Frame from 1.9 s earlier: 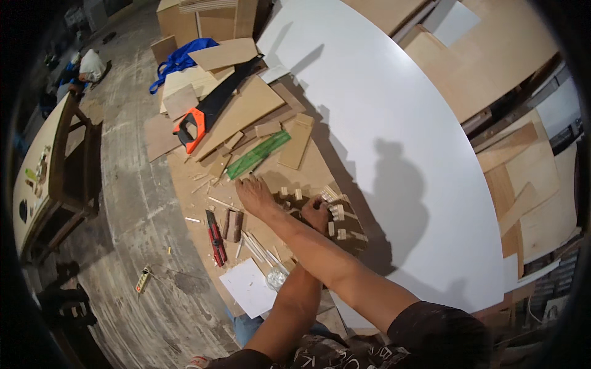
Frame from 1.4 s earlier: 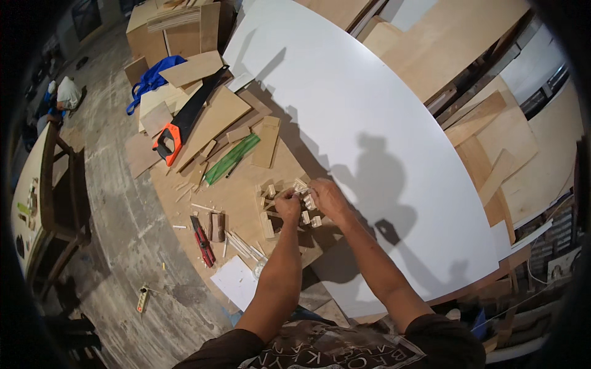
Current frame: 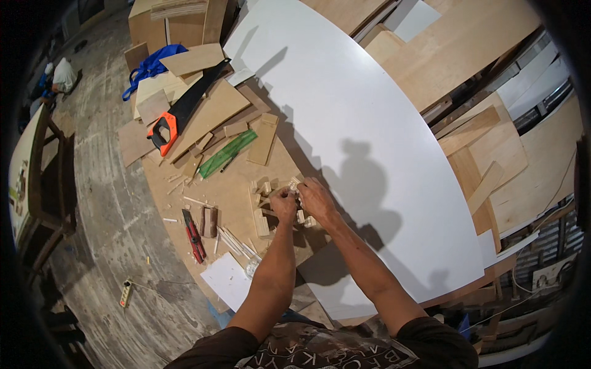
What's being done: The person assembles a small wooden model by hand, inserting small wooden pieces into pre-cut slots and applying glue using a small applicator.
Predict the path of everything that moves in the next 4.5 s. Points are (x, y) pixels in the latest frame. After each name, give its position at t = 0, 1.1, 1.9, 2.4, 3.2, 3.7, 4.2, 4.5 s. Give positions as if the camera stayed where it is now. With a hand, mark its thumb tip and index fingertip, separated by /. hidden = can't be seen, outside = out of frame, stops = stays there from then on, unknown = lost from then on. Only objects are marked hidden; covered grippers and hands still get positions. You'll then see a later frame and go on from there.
thin white stick: hidden hidden hidden hidden (251, 239) (166, 277) (166, 288) (164, 288)
left hand: (291, 192)/(289, 189) (293, 192)/(289, 188) (292, 193)/(289, 189) (292, 194)/(289, 189) (254, 236)/(265, 238) (161, 273)/(170, 272) (159, 284)/(168, 283) (156, 284)/(165, 282)
right hand: (303, 193)/(301, 191) (304, 192)/(303, 191) (302, 194)/(300, 190) (307, 185)/(306, 182) (276, 240)/(276, 238) (303, 191)/(308, 178) stops

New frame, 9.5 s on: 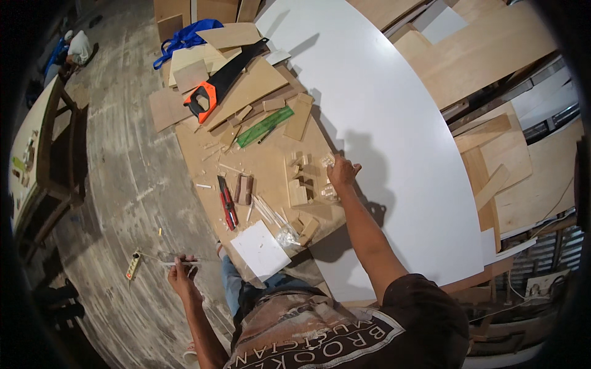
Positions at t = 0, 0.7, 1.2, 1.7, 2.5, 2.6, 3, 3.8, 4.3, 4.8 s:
thin white stick: (181, 264) (180, 265) (177, 267) (190, 254) (214, 250) (213, 251) (233, 235) (218, 154) (236, 159) (226, 160)
left hand: (177, 258)/(185, 256) (175, 260)/(183, 257) (175, 261)/(183, 259) (186, 248)/(194, 246) (227, 253)/(223, 258) (230, 256)/(223, 263) (229, 245)/(226, 251) (215, 164)/(216, 163) (236, 168)/(238, 170) (282, 198)/(287, 193)
right hand: (333, 166)/(337, 161) (332, 166)/(336, 159) (336, 165)/(345, 154) (381, 170)/(390, 163) (228, 275)/(232, 270) (223, 272)/(227, 268) (228, 252)/(231, 252) (242, 274)/(248, 276) (282, 272)/(284, 271) (325, 212)/(338, 204)

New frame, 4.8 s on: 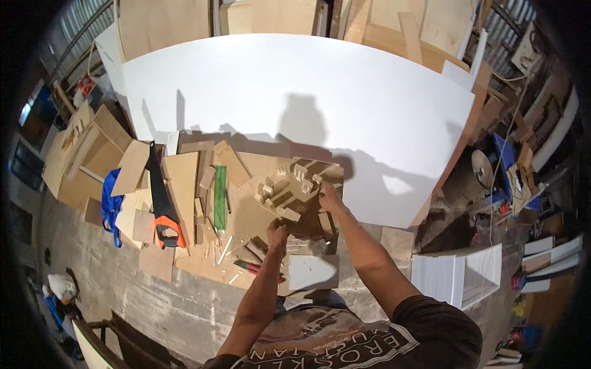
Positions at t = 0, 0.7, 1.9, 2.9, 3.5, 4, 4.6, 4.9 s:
wooden building model on a plywood base: (289, 192) (281, 184) (268, 186) (283, 188) (280, 188) (280, 185) (277, 189) (275, 189)
left hand: (285, 225)/(284, 217) (251, 209)/(251, 198) (254, 205)/(252, 199) (256, 198)/(255, 187) (252, 192)/(252, 182) (268, 206)/(263, 195) (281, 206)/(272, 201) (279, 207)/(271, 204)
right hand: (322, 197)/(324, 181) (316, 209)/(311, 202) (286, 221)/(282, 218) (326, 206)/(320, 202) (315, 205)/(310, 206) (327, 189)/(323, 186) (369, 231)/(366, 228) (372, 252)/(369, 250)

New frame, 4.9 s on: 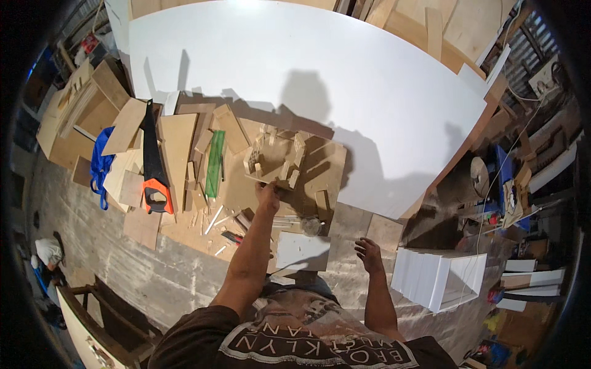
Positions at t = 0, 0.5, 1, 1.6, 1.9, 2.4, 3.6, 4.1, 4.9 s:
wooden building model on a plywood base: (275, 161) (277, 161) (275, 161) (275, 161) (275, 161) (275, 161) (275, 161) (280, 160) (288, 160)
rectangular wooden block: (322, 203) (322, 203) (318, 207) (319, 188) (283, 229) (232, 263) (247, 230) (264, 184) (249, 157)
left hand: (275, 180)/(268, 177) (271, 179)/(268, 183) (235, 202)/(238, 203) (237, 229)/(240, 226) (284, 223)/(288, 214) (255, 222)/(262, 213) (249, 215)/(256, 214) (258, 189)/(263, 185) (243, 157)/(249, 159)
right hand: (363, 240)/(361, 238) (354, 251)/(353, 249) (322, 197)/(328, 190) (334, 175)/(335, 169) (321, 194)/(315, 183) (281, 219)/(283, 197) (319, 170)/(317, 166) (314, 154)/(309, 140) (321, 186)/(320, 173)

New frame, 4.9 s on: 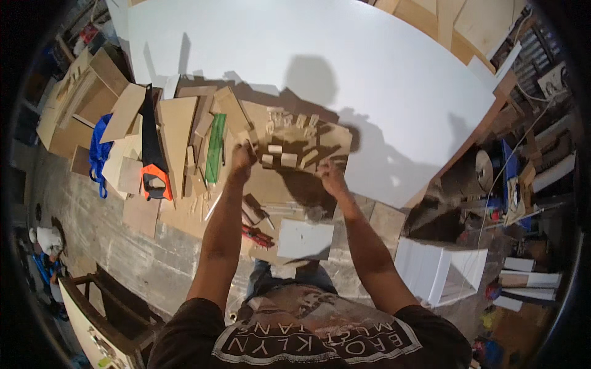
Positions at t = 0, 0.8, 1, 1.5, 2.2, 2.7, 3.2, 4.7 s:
rectangular wooden block: (247, 142) (257, 212) (257, 216) (255, 225) (278, 216) (273, 218) (270, 219) (265, 216)
thin glue applicator stick: hidden (317, 209) (314, 212) (329, 208) (316, 224) (290, 224) (288, 223) (283, 226)
left hand: (240, 141)/(247, 143) (259, 219)/(251, 201) (260, 222)/(250, 203) (266, 227)/(257, 207) (270, 219)/(272, 213) (259, 220)/(268, 217) (257, 220)/(268, 219) (255, 221)/(262, 217)
right hand: (322, 172)/(321, 158) (321, 213)/(320, 211) (319, 214)/(318, 213) (335, 207)/(334, 205) (335, 230)/(333, 225) (301, 226)/(300, 223) (297, 226)/(298, 220) (294, 231)/(293, 227)

